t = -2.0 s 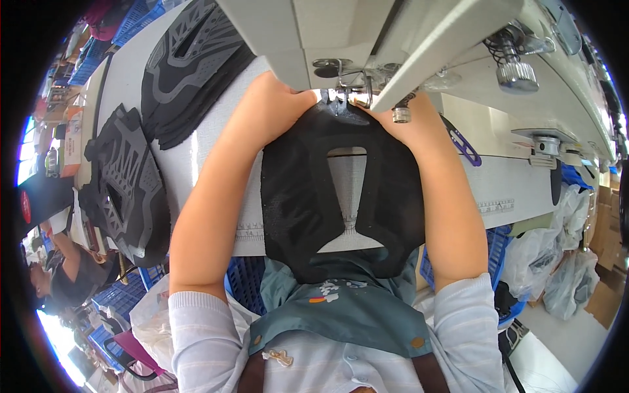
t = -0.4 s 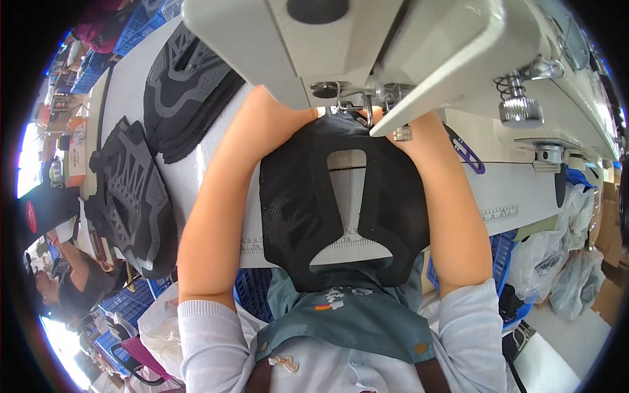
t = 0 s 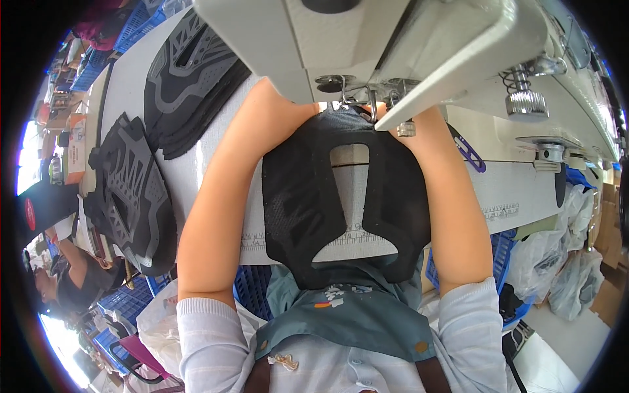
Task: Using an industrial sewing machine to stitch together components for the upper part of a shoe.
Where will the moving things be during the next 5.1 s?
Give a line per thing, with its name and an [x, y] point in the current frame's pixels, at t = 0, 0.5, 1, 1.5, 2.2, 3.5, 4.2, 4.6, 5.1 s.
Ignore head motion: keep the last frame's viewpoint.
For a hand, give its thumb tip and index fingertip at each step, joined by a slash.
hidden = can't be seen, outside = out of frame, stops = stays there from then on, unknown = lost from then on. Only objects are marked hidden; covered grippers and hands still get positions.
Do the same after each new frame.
black and gray shoe upper: [347, 193] [347, 193] [347, 193] [348, 192] [344, 202] [332, 245] [210, 155] [115, 183] [125, 199]
left hand: [314, 104]/[309, 89] [310, 102]/[309, 89] [309, 103]/[309, 91] [311, 98]/[308, 88] [319, 139]/[307, 128] [284, 252]/[299, 224] [74, 228]/[66, 216] [122, 279]/[108, 249] [162, 95]/[154, 83]
right hand: [373, 110]/[385, 107] [379, 110]/[381, 114] [379, 108]/[382, 99] [390, 115]/[388, 106] [365, 135]/[383, 131] unknown

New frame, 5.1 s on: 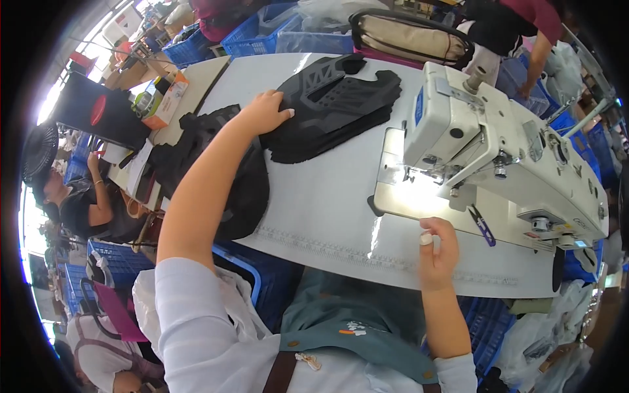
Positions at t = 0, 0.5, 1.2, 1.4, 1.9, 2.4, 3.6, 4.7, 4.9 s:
black and gray shoe upper: [332, 96] [327, 92] [394, 334] [404, 276] [399, 249] [401, 252] [402, 247] stops
left hand: [289, 110]/[283, 97] [287, 90]/[276, 83] [291, 325]/[332, 305] [368, 229]/[373, 217] [399, 193]/[396, 188] [401, 193]/[391, 187] [398, 191]/[389, 186] stops
right hand: [421, 236]/[425, 224] [417, 234]/[423, 221] [425, 341]/[439, 315] [439, 247]/[442, 239] [426, 204]/[429, 207] [419, 202]/[421, 201] [422, 198]/[425, 201] [419, 196]/[430, 189] [417, 196]/[431, 187]

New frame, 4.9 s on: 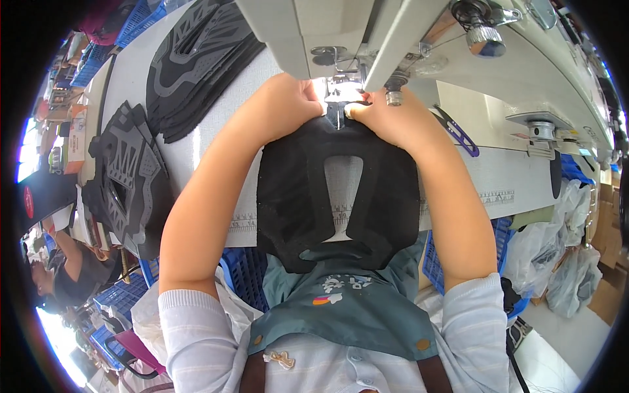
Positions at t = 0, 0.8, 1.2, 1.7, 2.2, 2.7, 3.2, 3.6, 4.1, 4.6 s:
left hand: [318, 110]/[308, 110] [313, 89]/[312, 84] [315, 85]/[316, 77] [316, 86]/[316, 78] [317, 90]/[318, 78] [317, 88]/[316, 75] [316, 91]/[312, 74] [317, 89]/[314, 73] [318, 85]/[316, 69] [318, 84]/[314, 69]
right hand: [347, 113]/[367, 95] [351, 105]/[371, 94] [349, 97]/[373, 98] [347, 94]/[374, 96] [345, 101]/[378, 102] [360, 100]/[377, 107] [352, 101]/[372, 106] [358, 100]/[376, 102] [358, 93]/[368, 88] [360, 98]/[366, 94]

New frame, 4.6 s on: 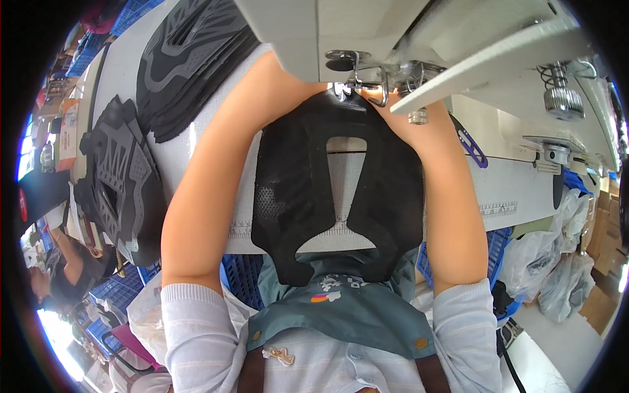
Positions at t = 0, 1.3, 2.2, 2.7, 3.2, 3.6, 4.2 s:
black and gray shoe upper: [340, 183] [342, 178] [343, 180] [341, 181] [340, 198] [336, 223] [334, 211]
left hand: [322, 82]/[319, 65] [325, 79]/[321, 66] [326, 75]/[321, 64] [326, 73]/[323, 61] [318, 127]/[312, 106] [317, 164]/[311, 137] [312, 134]/[304, 122]
right hand: [367, 98]/[372, 93] [368, 85]/[373, 83] [369, 93]/[374, 84] [369, 93]/[382, 91] [365, 125]/[376, 108] [366, 162]/[375, 143] [366, 136]/[373, 130]

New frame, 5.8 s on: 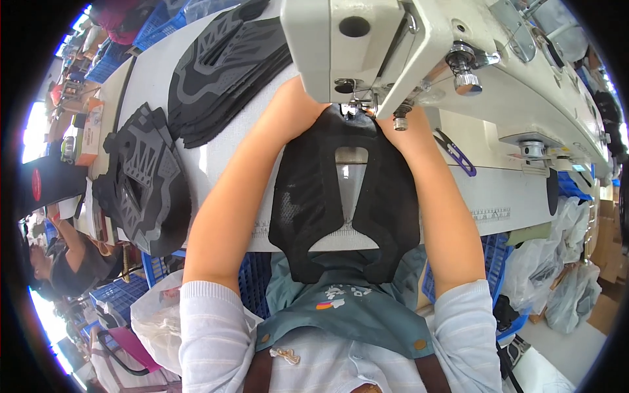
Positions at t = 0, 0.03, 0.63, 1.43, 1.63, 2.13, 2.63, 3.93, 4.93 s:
black and gray shoe upper: [347, 191] [347, 191] [345, 195] [346, 194] [345, 193] [344, 191] [344, 191] [339, 218] [333, 262]
left hand: [335, 94]/[332, 83] [335, 94]/[332, 83] [333, 111]/[337, 93] [332, 108]/[337, 90] [332, 107]/[336, 87] [332, 105]/[332, 86] [330, 105]/[332, 86] [324, 163]/[322, 136] [289, 245]/[306, 220]
right hand: [370, 115]/[380, 106] [371, 115]/[380, 106] [373, 115]/[382, 122] [371, 113]/[378, 105] [373, 113]/[378, 105] [370, 112]/[377, 103] [368, 111]/[380, 117] [365, 163]/[371, 151] [364, 237]/[367, 240]

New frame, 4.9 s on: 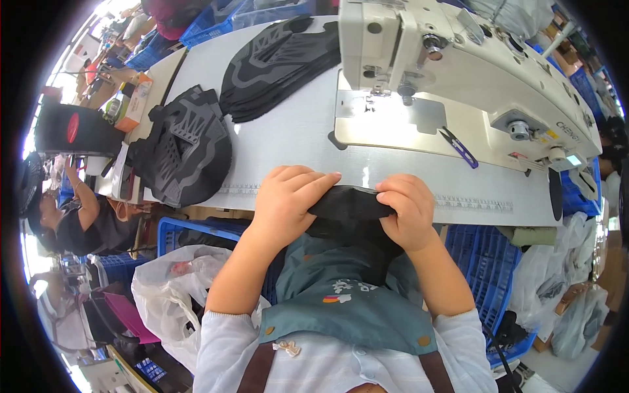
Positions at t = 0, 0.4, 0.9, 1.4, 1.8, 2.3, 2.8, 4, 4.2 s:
black and gray shoe upper: [352, 218] [345, 215] [347, 219] [354, 223] [354, 225] [352, 225] [352, 226] [181, 154] [170, 151]
purple thread snips: [459, 147] [459, 147] [456, 153] [448, 152] [382, 196] [372, 201] [365, 204] [433, 153] [433, 152]
left hand: [315, 201]/[334, 176] [316, 202]/[327, 179] [311, 205]/[325, 179] [313, 211]/[330, 183] [317, 216]/[334, 186] [318, 218]/[333, 187] [318, 218]/[335, 186] [212, 208]/[203, 173] [230, 196]/[213, 157]
right hand: [381, 203]/[384, 196] [380, 199]/[382, 190] [462, 160]/[463, 151] [449, 158]/[452, 142] [395, 207]/[387, 187] [387, 215]/[380, 192] [384, 219]/[377, 198] [435, 145]/[429, 137] [435, 147]/[429, 138]

